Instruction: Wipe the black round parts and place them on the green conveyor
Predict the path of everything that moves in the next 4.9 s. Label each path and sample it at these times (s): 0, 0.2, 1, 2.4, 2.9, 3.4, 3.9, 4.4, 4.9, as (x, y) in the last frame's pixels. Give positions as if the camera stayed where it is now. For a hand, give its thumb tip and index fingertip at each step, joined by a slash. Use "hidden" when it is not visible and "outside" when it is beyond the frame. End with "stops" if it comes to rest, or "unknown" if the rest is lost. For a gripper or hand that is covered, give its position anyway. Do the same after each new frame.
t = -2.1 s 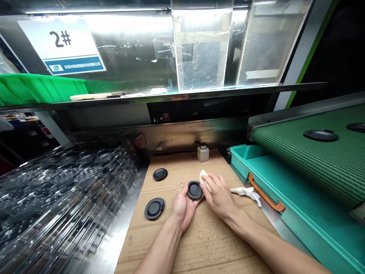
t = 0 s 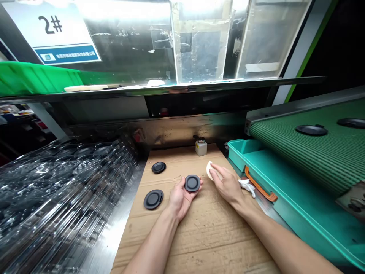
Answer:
cream sponge pad: (210, 170) (210, 171) (205, 187) (199, 180) (209, 174) (199, 177) (202, 185) (196, 183) (209, 176)
left hand: (187, 177)/(195, 177) (186, 177)/(196, 177) (196, 178)/(202, 179) (191, 178)/(196, 179) (182, 176)/(191, 175) (191, 177)/(198, 173) (190, 177)/(195, 174) (192, 178)/(196, 175) (184, 176)/(191, 173)
right hand: (212, 171)/(209, 163) (214, 171)/(211, 164) (206, 185)/(201, 184) (200, 182)/(202, 177) (211, 173)/(211, 168) (200, 180)/(200, 170) (202, 181)/(199, 179) (202, 179)/(200, 175) (213, 172)/(210, 170)

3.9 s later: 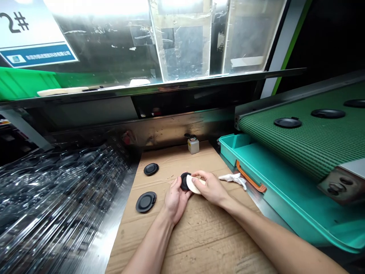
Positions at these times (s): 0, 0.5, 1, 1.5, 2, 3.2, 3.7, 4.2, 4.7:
black round lid: (185, 182) (184, 183) (180, 179) (176, 177) (182, 180) (189, 183) (186, 186) (185, 180) (176, 177)
cream sponge pad: (193, 184) (188, 182) (201, 174) (198, 179) (189, 180) (206, 180) (190, 184) (203, 172) (198, 181)
left hand: (181, 177)/(186, 173) (183, 178)/(187, 175) (176, 176)/(183, 172) (169, 174)/(176, 172) (177, 176)/(181, 171) (187, 178)/(188, 172) (186, 178)/(188, 172) (178, 174)/(187, 174) (167, 173)/(181, 174)
right hand: (193, 180)/(190, 179) (194, 178)/(192, 173) (204, 170)/(202, 168) (201, 175)/(199, 174) (193, 178)/(191, 172) (203, 178)/(200, 178) (193, 178)/(191, 170) (203, 171)/(201, 167) (199, 178)/(199, 174)

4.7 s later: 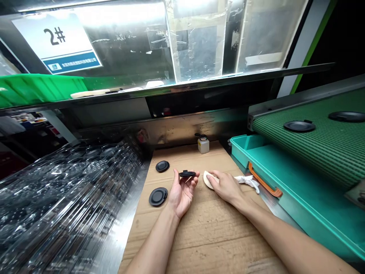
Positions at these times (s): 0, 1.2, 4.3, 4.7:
black round lid: (187, 174) (195, 181) hidden (202, 188)
cream sponge pad: (209, 180) (210, 190) stops
white cloth: (248, 181) (213, 148) (201, 176) (200, 177)
left hand: (178, 170)/(192, 172) (189, 171)/(200, 173) unknown
right hand: (209, 176)/(209, 173) (213, 147)/(212, 149) (202, 177)/(206, 183) (202, 178)/(204, 182)

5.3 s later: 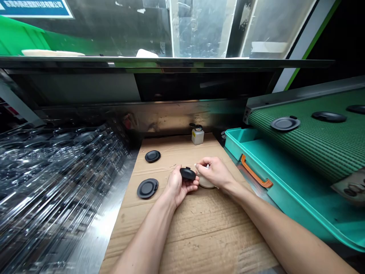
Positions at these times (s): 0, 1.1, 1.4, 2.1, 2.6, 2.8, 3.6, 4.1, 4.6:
black round lid: (188, 174) (192, 178) (186, 174) (192, 176) (191, 175) (189, 177) (190, 173) (185, 170) (152, 148)
cream sponge pad: (205, 182) (205, 182) (205, 182) (205, 182) (205, 182) (205, 182) (205, 182) (205, 182) (191, 176)
white cloth: (196, 165) (189, 168) (186, 179) (195, 182) (199, 181) (198, 178) (194, 169) (213, 172) (230, 175)
left hand: (182, 165)/(197, 173) (184, 162)/(198, 176) (180, 163)/(191, 175) (185, 163)/(194, 176) (187, 164)/(194, 174) (188, 164)/(195, 167) (184, 164)/(192, 171) (178, 160)/(192, 164) (160, 145)/(155, 148)
right hand: (198, 167)/(197, 171) (191, 171)/(187, 171) (191, 182)/(185, 186) (200, 183)/(198, 189) (198, 180)/(196, 184) (192, 171)/(188, 174) (196, 175)/(194, 178) (211, 164)/(212, 168) (194, 180)/(190, 177)

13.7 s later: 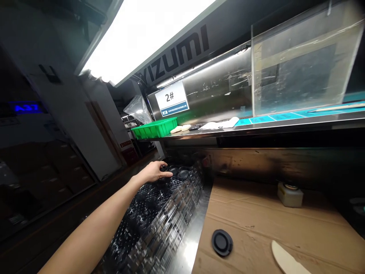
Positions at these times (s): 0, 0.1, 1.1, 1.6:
left hand: (173, 176)/(169, 167) (175, 175)/(170, 167) (254, 252)/(242, 219) unknown

